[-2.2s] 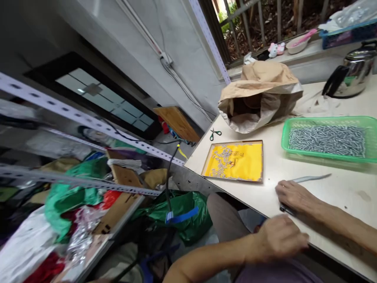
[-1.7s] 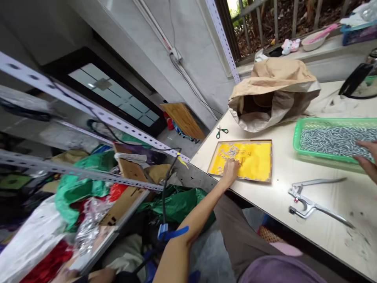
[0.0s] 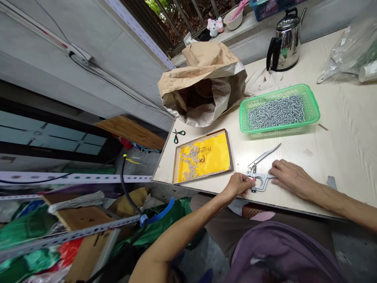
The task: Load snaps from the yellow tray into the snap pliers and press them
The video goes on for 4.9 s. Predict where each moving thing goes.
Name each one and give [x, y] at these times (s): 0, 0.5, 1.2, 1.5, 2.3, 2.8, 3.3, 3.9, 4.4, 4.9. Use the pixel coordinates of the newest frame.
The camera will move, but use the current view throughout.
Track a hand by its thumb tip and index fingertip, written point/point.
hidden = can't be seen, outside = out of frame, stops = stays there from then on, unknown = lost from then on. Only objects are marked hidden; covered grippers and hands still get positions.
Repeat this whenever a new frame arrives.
silver metal snap pliers: [262, 173] [262, 172] [270, 169] [272, 170] [263, 169] [253, 186] [262, 177] stops
left hand: [256, 182]/[253, 187] [255, 183]/[253, 186] [275, 177]/[274, 160] [277, 173]/[273, 172] [302, 214]/[299, 197] [199, 159]/[200, 160] [207, 161]/[211, 161] [257, 182]/[254, 187] [256, 186]/[254, 191] [257, 187]/[254, 192]
right hand: [273, 177]/[272, 172] [274, 174]/[270, 156] [281, 175]/[276, 161] [280, 167]/[281, 172] [257, 176]/[259, 180] [251, 156]/[247, 156] [276, 176]/[275, 178] [280, 177]/[279, 183] [280, 178]/[277, 183] [279, 180]/[269, 157]

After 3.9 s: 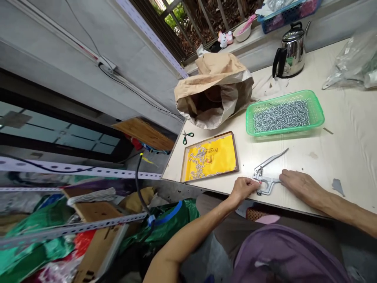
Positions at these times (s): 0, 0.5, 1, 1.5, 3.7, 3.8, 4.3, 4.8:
left hand: [261, 183]/[258, 188] [260, 187]/[258, 192] [261, 188]/[258, 193] [265, 185]/[262, 183] [204, 158]/[206, 160] [205, 159]/[207, 161] [260, 185]/[258, 186] [257, 187]/[257, 191]
right hand: [284, 179]/[283, 185] [284, 180]/[281, 185] [283, 181]/[274, 159] [283, 179]/[275, 166] unknown

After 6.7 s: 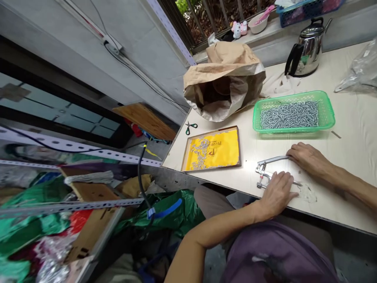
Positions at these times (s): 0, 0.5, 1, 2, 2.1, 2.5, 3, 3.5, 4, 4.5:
silver metal snap pliers: [269, 171] [272, 165] [267, 172] [271, 171] [270, 172] [269, 171] [269, 172] [278, 171] [278, 167] [273, 168]
left hand: [299, 194]/[294, 178] [274, 203]/[279, 201] [205, 148]/[205, 150] [261, 179]/[258, 182] [260, 179]/[257, 183] [260, 180]/[257, 183] [259, 179]/[256, 184] [283, 178]/[284, 161] [284, 175]/[286, 166] [305, 209]/[299, 187]
right hand: [288, 154]/[288, 154] [257, 174]/[258, 180] [291, 129]/[279, 125] [290, 178]/[286, 184] [290, 177]/[285, 183] [284, 179]/[279, 158] [287, 177]/[283, 163] [292, 176]/[288, 161] [293, 175]/[290, 162] [267, 175]/[257, 182]

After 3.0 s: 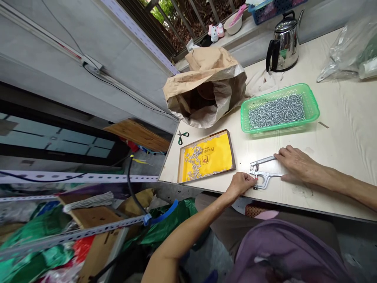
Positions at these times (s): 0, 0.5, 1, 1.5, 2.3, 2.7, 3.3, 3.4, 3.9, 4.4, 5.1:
silver metal snap pliers: [265, 171] [273, 169] [272, 165] [267, 167] [261, 168] [264, 168] stops
left hand: [255, 180]/[253, 186] [278, 175]/[277, 158] [279, 173]/[279, 163] [303, 206]/[294, 183] [197, 162]/[198, 163] [196, 163]/[199, 163] [207, 158]/[208, 159] [211, 157]/[211, 158] [210, 157]/[211, 159] [204, 159]/[207, 161] [258, 176]/[255, 181]
right hand: [282, 174]/[277, 160] [287, 172]/[280, 158] [288, 171]/[283, 158] [261, 175]/[253, 184] [270, 174]/[257, 181] [266, 175]/[249, 178] [231, 138]/[233, 138] [210, 154]/[215, 153] [200, 160]/[208, 161] [210, 156]/[210, 159] [282, 178]/[279, 180]

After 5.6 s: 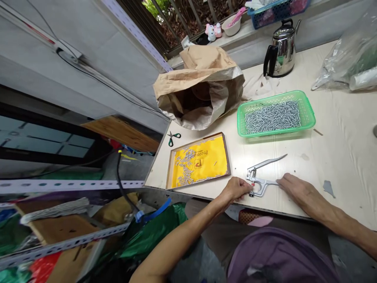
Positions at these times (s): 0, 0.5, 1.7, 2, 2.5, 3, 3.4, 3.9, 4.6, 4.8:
silver metal snap pliers: [262, 178] [262, 180] [266, 185] [267, 186] [269, 186] [270, 184] [267, 179] [256, 180] [254, 177] [252, 186]
left hand: [255, 187]/[249, 192] [255, 193]/[249, 195] [258, 200]/[254, 204] [260, 200]/[255, 205] [266, 192]/[263, 187] [273, 189]/[273, 182] [272, 183]/[273, 174] [287, 210]/[286, 194] [215, 161]/[218, 164] [214, 161]/[218, 163]
right hand: [287, 187]/[279, 190] [287, 186]/[280, 190] [280, 159]/[279, 165] [279, 192]/[276, 167] [281, 189]/[281, 178] [280, 185]/[279, 184] [276, 181]/[276, 175] [264, 164]/[264, 168] [246, 187]/[244, 193] [248, 177]/[241, 181]

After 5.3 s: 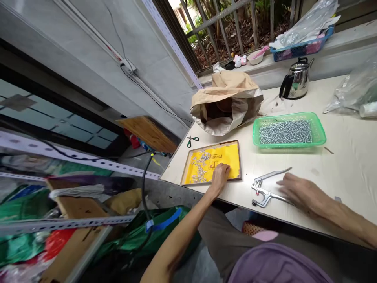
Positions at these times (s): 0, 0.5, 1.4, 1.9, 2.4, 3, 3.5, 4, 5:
silver metal snap pliers: [266, 189] [266, 189] [265, 192] [266, 193] [269, 193] [273, 185] [262, 183] [259, 184] [262, 187]
left hand: [229, 171]/[232, 171] [258, 197]/[255, 199] [261, 204]/[255, 205] [260, 204]/[254, 206] [271, 202]/[268, 189] [277, 187]/[276, 184] [287, 202]/[286, 191] [236, 186]/[235, 183] [200, 163]/[204, 164]
right hand: [281, 183]/[278, 186] [282, 197]/[282, 205] [284, 202]/[280, 204] [281, 200]/[273, 174] [280, 196]/[277, 184] [283, 184]/[280, 187] [276, 164]/[278, 167] [247, 186]/[245, 194] [269, 193]/[270, 194]

